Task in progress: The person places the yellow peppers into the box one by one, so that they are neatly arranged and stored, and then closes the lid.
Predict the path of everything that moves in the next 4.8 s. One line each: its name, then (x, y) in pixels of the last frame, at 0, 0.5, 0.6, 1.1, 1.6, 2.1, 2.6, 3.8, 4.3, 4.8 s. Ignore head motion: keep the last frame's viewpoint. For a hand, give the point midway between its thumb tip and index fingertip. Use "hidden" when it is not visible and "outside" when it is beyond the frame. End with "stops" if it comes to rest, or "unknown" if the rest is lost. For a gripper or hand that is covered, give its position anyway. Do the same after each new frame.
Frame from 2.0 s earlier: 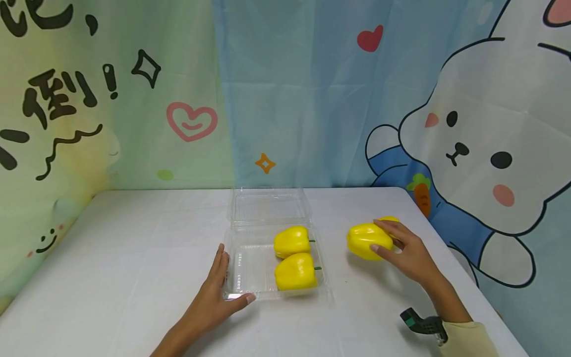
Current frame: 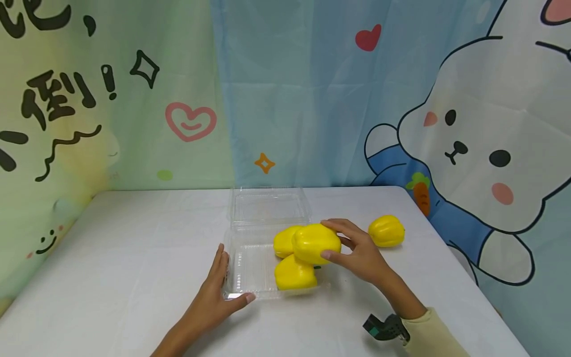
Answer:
yellow bell pepper: (316, 244) (307, 243) (304, 243) (289, 246) (274, 248) (261, 252) (253, 260) (250, 273) stops
right hand: (327, 236) (317, 236) (314, 236) (301, 239) (286, 240) (274, 244) (264, 251) (260, 265) stops

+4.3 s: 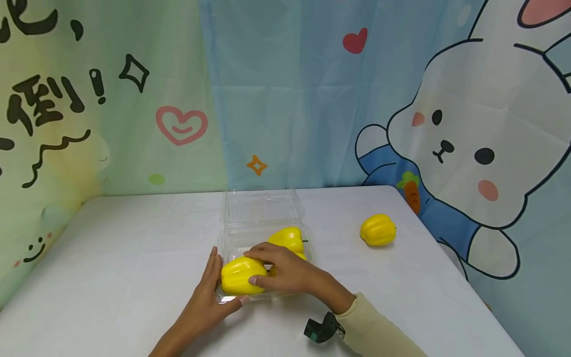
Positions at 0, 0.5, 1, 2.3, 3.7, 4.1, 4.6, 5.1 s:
right hand: (254, 264) (254, 268) (252, 266) (252, 269) (251, 265) (257, 254) (271, 241) (300, 221)

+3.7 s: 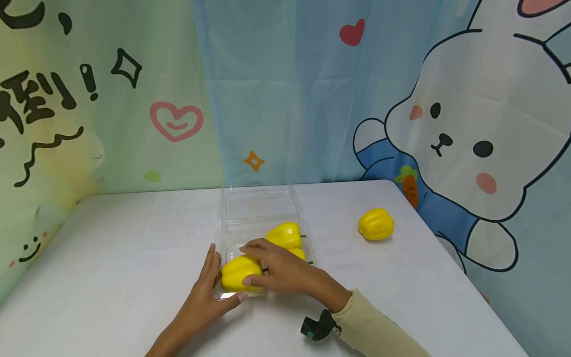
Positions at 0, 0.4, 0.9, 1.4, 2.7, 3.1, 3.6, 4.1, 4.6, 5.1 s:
yellow bell pepper: (377, 224) (377, 224) (377, 224) (377, 224) (377, 224) (377, 224) (375, 225) (370, 225) (362, 225) (352, 224)
right hand: (249, 262) (254, 251) (269, 238) (298, 217) (368, 197) (379, 203) (378, 214) (373, 214) (365, 214) (356, 213)

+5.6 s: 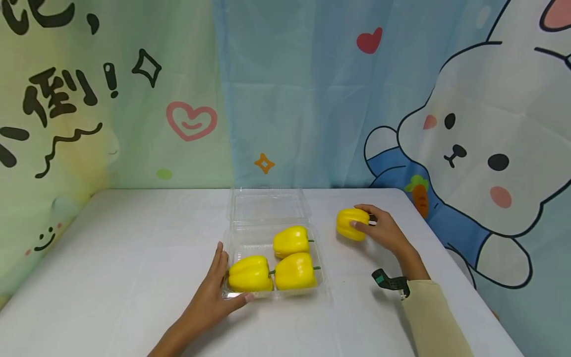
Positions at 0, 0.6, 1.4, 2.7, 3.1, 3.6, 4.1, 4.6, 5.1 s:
yellow bell pepper: (353, 224) (334, 217) (303, 219) (261, 226) (255, 232) (255, 234) (254, 238) stops
right hand: (358, 213) (340, 207) (310, 210) (267, 218) (262, 224) (261, 226) stops

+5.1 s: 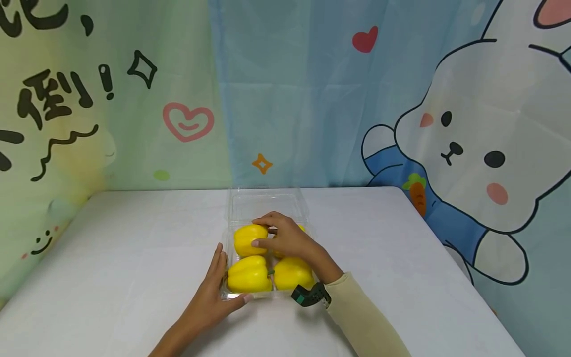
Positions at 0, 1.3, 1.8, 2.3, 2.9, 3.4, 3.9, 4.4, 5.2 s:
right hand: (261, 230) (263, 234) (264, 234) (269, 229) (286, 210) (303, 199) (316, 199) (317, 207) (313, 212)

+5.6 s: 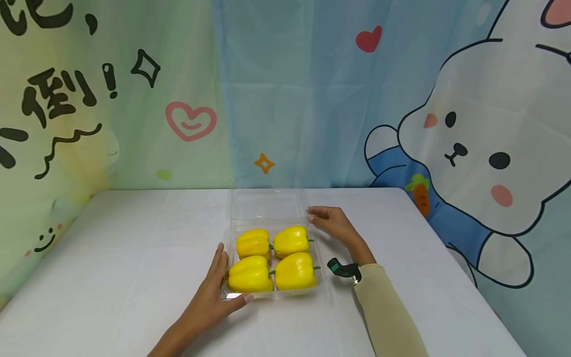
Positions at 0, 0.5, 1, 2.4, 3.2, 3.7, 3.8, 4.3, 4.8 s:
clear plastic box lid: (269, 202) (269, 197) (269, 194) (271, 185) (272, 187) (271, 189) (271, 190) (271, 192) (271, 196)
right hand: (314, 212) (314, 208) (315, 207) (322, 190) (325, 184) (325, 182) (325, 181) (327, 179) (330, 176)

